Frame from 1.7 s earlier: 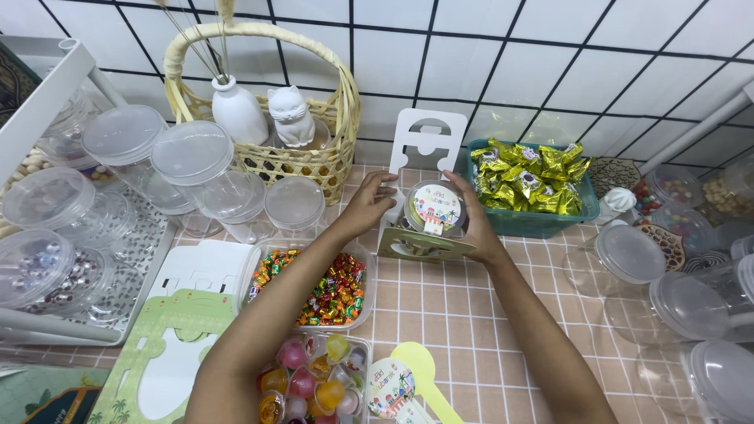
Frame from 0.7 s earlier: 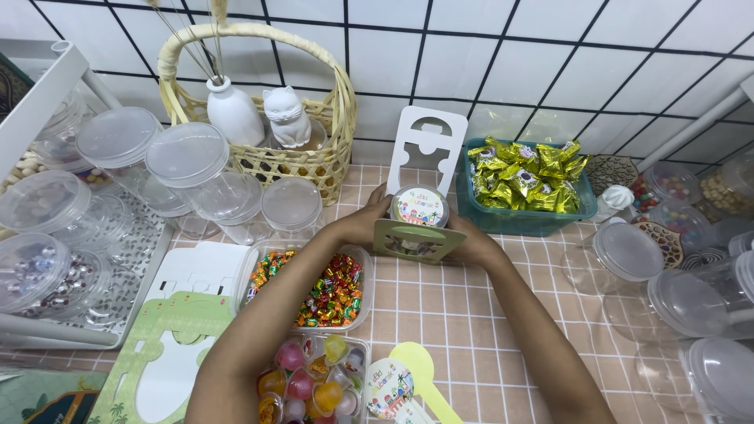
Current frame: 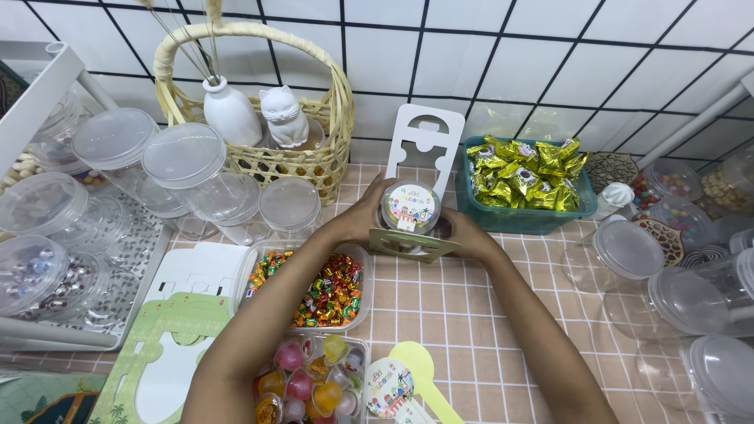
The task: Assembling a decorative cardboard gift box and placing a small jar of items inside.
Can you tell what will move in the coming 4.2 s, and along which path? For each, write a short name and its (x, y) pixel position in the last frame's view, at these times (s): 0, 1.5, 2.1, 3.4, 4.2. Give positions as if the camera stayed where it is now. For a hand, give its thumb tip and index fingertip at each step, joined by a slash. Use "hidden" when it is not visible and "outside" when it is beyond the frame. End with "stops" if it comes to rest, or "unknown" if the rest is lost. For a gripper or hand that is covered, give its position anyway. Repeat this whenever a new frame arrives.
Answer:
left hand: (406, 251)/(399, 181) (397, 232)/(387, 183) (376, 240)/(384, 216) (381, 230)/(390, 204) (364, 183)/(392, 155)
right hand: (426, 246)/(426, 219) (426, 244)/(426, 217) (415, 248)/(416, 217) (418, 239)/(432, 206) (434, 213)/(475, 157)

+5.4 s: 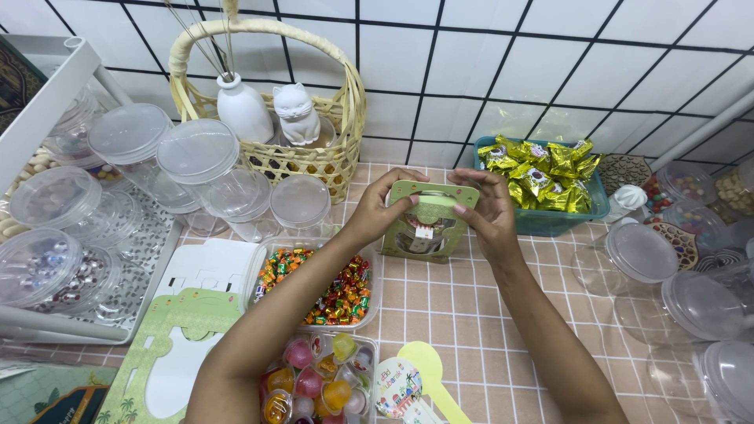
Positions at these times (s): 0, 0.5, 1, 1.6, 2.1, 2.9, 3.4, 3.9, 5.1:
left hand: (420, 200)/(422, 189) (418, 200)/(416, 178) (404, 186)/(398, 170) (394, 195)/(402, 175) (391, 196)/(407, 191) (381, 175)/(386, 157) (391, 170)/(389, 149) (399, 170)/(401, 185) (417, 220)/(402, 145)
right hand: (454, 205)/(473, 177) (454, 205)/(477, 183) (465, 200)/(470, 187) (462, 206)/(464, 186) (465, 207)/(463, 197) (465, 145)/(471, 138) (470, 165)/(459, 171) (467, 174)/(459, 182) (458, 198)/(454, 174)

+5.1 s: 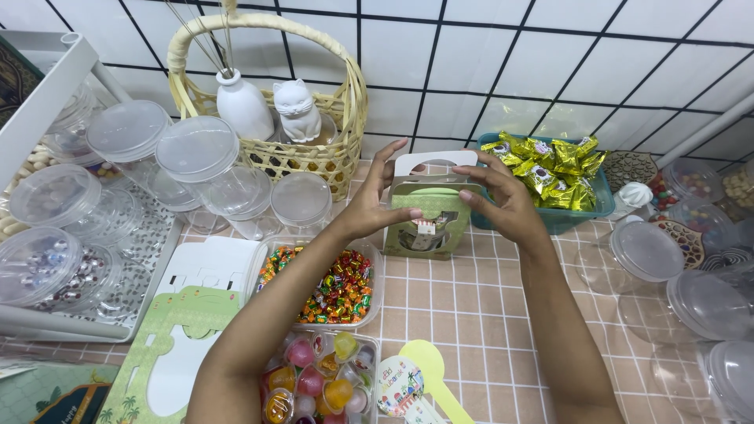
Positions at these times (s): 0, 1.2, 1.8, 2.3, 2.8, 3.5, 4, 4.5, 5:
left hand: (420, 218)/(405, 143) (425, 206)/(422, 191) (430, 207)/(428, 199) (424, 206)/(421, 201) (422, 207)/(423, 197) (423, 212)/(422, 192) (418, 214)/(417, 191) (416, 211)/(417, 194) (412, 200)/(411, 183)
right hand: (461, 197)/(457, 172) (443, 203)/(444, 192) (447, 195)/(477, 177) (435, 210)/(434, 193) (435, 202)/(434, 197) (449, 190)/(441, 191) (435, 215)/(437, 190) (435, 214)/(438, 196) (447, 196)/(447, 188)

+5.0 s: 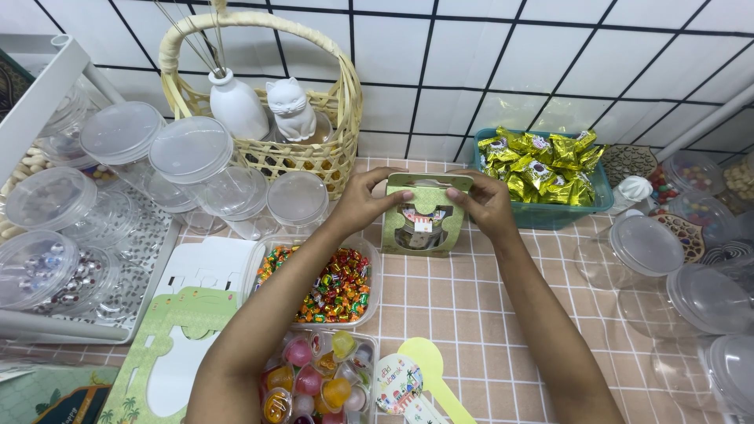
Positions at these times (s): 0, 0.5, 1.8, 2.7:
green cardboard gift box: (424, 214) (424, 211) (419, 201) (408, 172)
small jar with colorful sticker lid: (422, 225) (422, 224) (417, 213) (412, 183)
left hand: (409, 198)/(408, 180) (399, 180)/(391, 188) (390, 153)/(388, 149) (385, 201)/(435, 172)
right hand: (444, 192)/(444, 185) (459, 178)/(460, 190) (458, 164)/(459, 163) (416, 199)/(443, 139)

